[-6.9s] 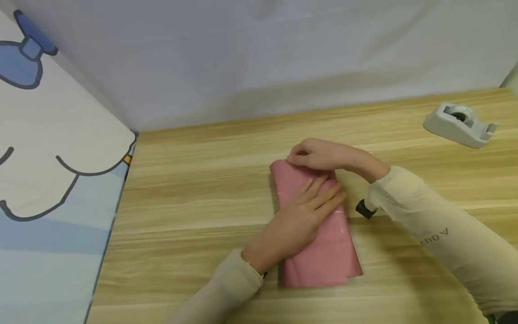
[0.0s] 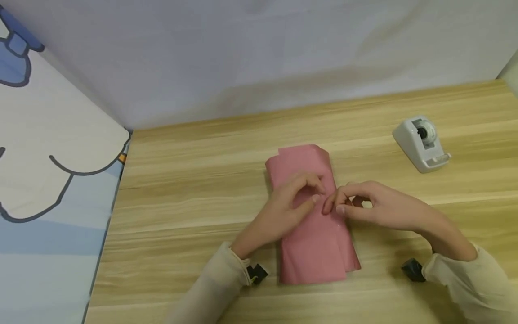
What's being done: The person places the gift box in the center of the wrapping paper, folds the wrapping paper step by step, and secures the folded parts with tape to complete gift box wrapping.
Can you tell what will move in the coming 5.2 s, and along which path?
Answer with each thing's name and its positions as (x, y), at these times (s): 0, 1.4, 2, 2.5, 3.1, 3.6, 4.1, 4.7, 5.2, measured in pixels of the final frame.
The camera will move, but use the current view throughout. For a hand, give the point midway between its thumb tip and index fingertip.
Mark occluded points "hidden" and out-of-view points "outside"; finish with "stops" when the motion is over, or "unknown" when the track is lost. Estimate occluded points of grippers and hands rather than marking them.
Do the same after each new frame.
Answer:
strip of clear tape: hidden (338, 212) (334, 202) (334, 204) (334, 210) stops

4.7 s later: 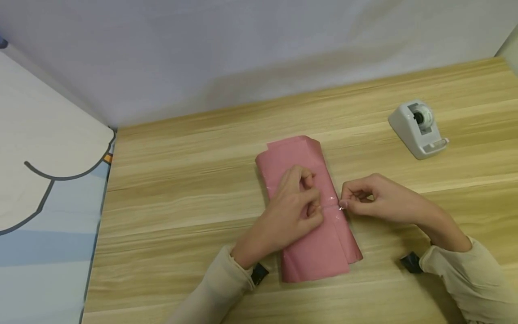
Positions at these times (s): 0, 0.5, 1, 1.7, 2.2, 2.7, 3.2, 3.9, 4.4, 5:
gift box in pink wrapping paper: (307, 207) (307, 206) (307, 207) (307, 207) (307, 207) (307, 206) (301, 200) (298, 175) stops
strip of clear tape: (331, 205) (332, 205) (333, 204) (333, 205) (332, 206) (332, 205) (322, 199) hidden hidden (322, 180)
left hand: (306, 211) (306, 210) (316, 208) (315, 208) (311, 209) (306, 206) (300, 201) (299, 195) (299, 192) (296, 190)
right hand: (337, 206) (338, 206) (339, 205) (339, 207) (338, 210) (337, 212) (320, 194) (308, 191) (307, 190) (318, 186)

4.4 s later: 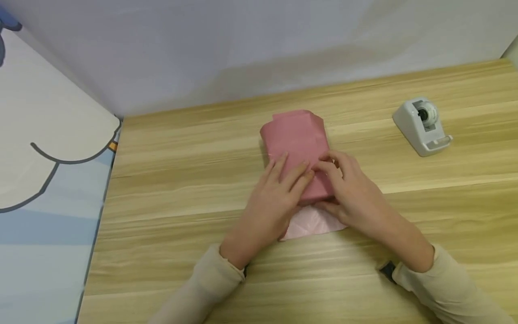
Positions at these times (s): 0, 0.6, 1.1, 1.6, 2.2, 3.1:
left hand: (300, 185) (297, 183) (305, 190) (308, 194) stops
right hand: (308, 183) (319, 180) (331, 199) (334, 202) (335, 208) (341, 213)

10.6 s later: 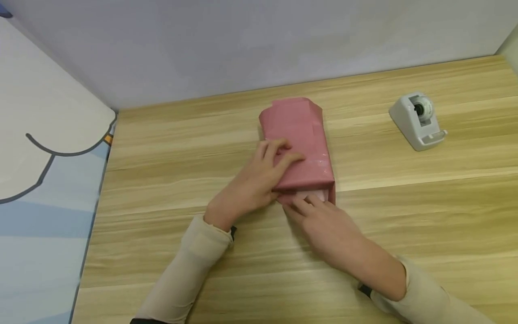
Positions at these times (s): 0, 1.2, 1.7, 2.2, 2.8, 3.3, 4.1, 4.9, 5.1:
left hand: (289, 174) (288, 169) (290, 167) (292, 168) (302, 179) (301, 170) (301, 169) (295, 176) (295, 175)
right hand: (291, 213) (330, 200) (318, 199) (310, 193) (315, 201) (317, 206) (307, 222) (300, 223) (305, 215)

